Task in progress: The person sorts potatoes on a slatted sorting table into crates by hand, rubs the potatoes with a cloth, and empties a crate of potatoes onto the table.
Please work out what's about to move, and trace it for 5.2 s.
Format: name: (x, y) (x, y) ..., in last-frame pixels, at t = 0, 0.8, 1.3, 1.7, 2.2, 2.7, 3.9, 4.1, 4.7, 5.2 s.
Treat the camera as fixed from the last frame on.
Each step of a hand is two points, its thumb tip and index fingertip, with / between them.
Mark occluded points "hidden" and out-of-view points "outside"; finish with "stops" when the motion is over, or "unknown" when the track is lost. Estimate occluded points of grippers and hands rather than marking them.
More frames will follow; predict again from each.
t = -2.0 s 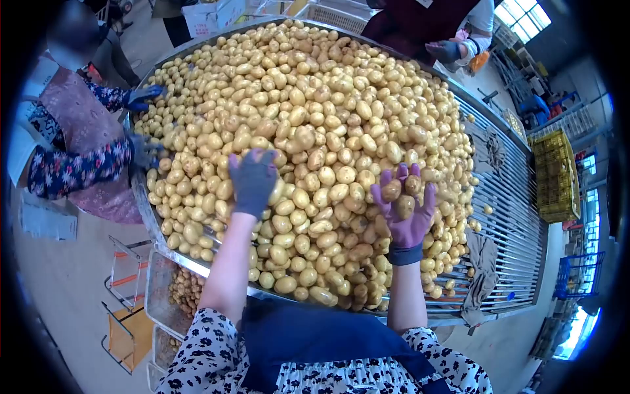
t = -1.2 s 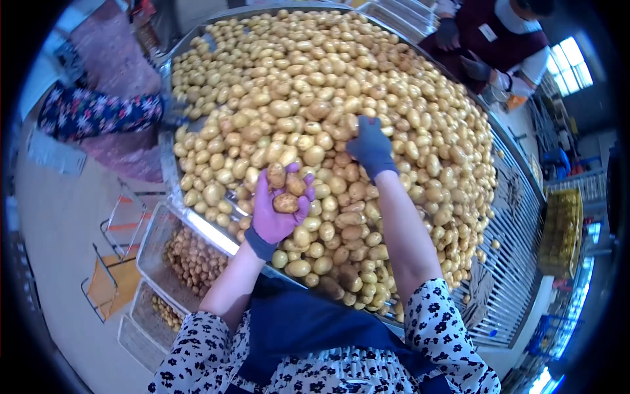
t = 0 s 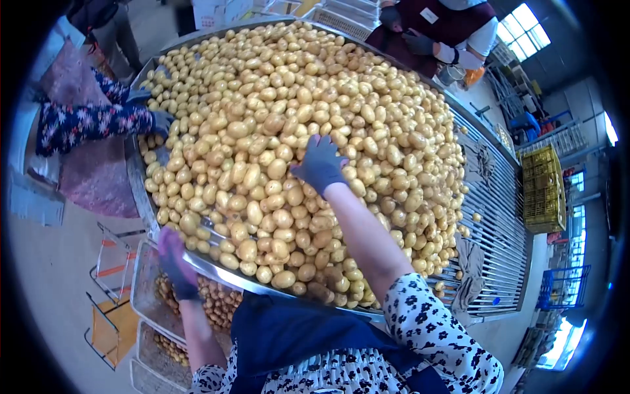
handful of three small potatoes: hidden (276, 192) (252, 222) (210, 282) hidden hidden hidden hidden hidden hidden
brown potato: hidden hidden (344, 121) (251, 237) (211, 306) hidden hidden hidden hidden hidden
left hand: (173, 240)/(169, 230) (260, 168)/(279, 161) (237, 199)/(257, 191) (186, 266)/(204, 253) (198, 300)/(207, 292) (153, 338)/(153, 330) (231, 148)/(221, 135) (273, 156)/(270, 143) (282, 215)/(278, 199) (277, 273)/(273, 259)
right hand: (301, 165)/(315, 141) (297, 158)/(297, 136) (339, 133)/(345, 115) (251, 255)/(246, 219) (221, 311)/(197, 288) (312, 260)/(307, 243) (290, 210)/(286, 194) (418, 214)/(419, 201) (350, 238)/(353, 224) (360, 184)/(358, 183)

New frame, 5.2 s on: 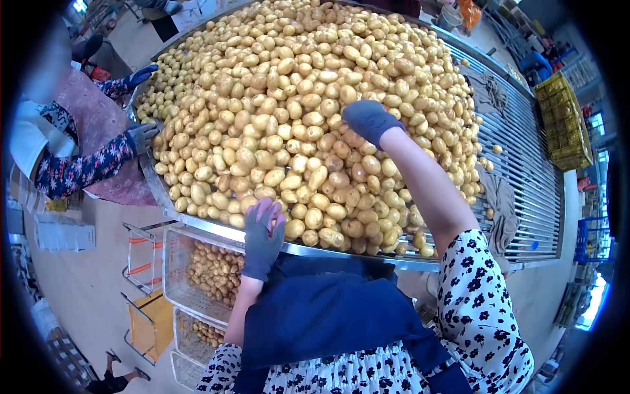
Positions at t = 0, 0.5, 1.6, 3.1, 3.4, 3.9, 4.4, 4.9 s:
handful of brownish potatoes: hidden hidden hidden (286, 230) (298, 236) (291, 228) (282, 219) (194, 278)
left hand: (282, 221)/(275, 207) (271, 181)/(283, 171) (182, 268)/(184, 265) (289, 233)/(286, 223) (289, 241)/(298, 230) (321, 234)/(322, 228) (276, 210)/(293, 200) (181, 278)/(188, 266)
right hand: (354, 119)/(353, 119) (326, 146)/(333, 137) (359, 180)/(355, 162) (321, 211)/(304, 198) (329, 160)/(330, 131) (356, 166)/(344, 147) (343, 178)/(339, 146) (302, 240)/(289, 222)

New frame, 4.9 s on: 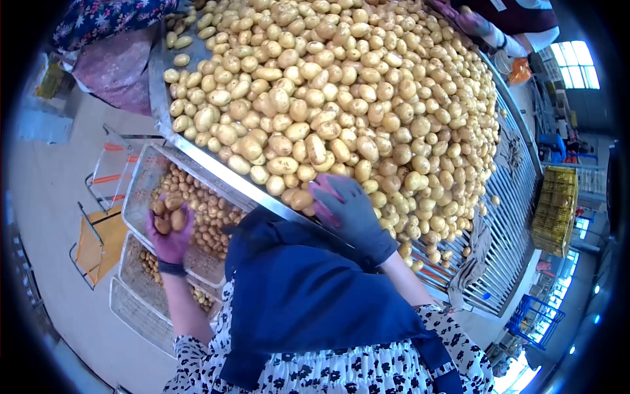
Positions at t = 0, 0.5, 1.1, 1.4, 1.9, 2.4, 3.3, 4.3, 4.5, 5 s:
left hand: (154, 210)/(166, 197) (351, 162)/(351, 146) (287, 79)/(280, 66) (306, 141)/(305, 121) (319, 114)/(324, 101) (322, 136)/(326, 127) (266, 155)/(287, 149) (311, 130)/(306, 122) (345, 137)/(347, 125) (383, 171)/(383, 157)
right hand: (312, 213)/(307, 190) (350, 188)/(355, 167) (368, 138)/(369, 130) (345, 150)/(353, 146) (352, 171)/(356, 150) (368, 180)/(372, 157) (298, 192)/(305, 161) (423, 201)/(426, 197) (399, 183)/(403, 172) (400, 190)/(400, 160)

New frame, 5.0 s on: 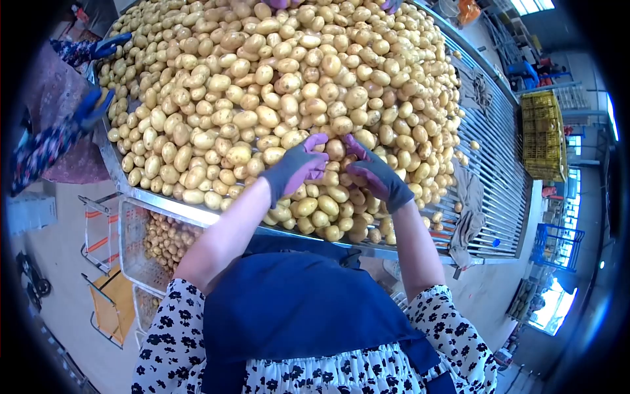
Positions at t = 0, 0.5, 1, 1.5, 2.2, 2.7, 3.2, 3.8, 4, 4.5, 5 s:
handful of brownish potatoes: (341, 158) (338, 160) (337, 161) (345, 165) (295, 173) hidden hidden hidden hidden hidden hidden
left hand: (327, 158)/(328, 142) (329, 142)/(332, 143) (332, 180)/(327, 149) (330, 172)/(339, 142) (273, 145)/(293, 139) (131, 271)/(126, 266) (258, 150)/(241, 133) (199, 86)/(190, 77) (318, 126)/(315, 98) (230, 98)/(228, 92) (284, 173)/(280, 165)
right hand: (351, 173)/(345, 140) (346, 163)/(337, 145) (348, 166)/(343, 159) (359, 166)/(341, 148) (298, 161)/(293, 137) (170, 254)/(157, 217) (323, 183)/(327, 157) (301, 172)/(312, 144) (247, 178)/(251, 151) (368, 154)/(370, 138) (349, 155)/(346, 138)

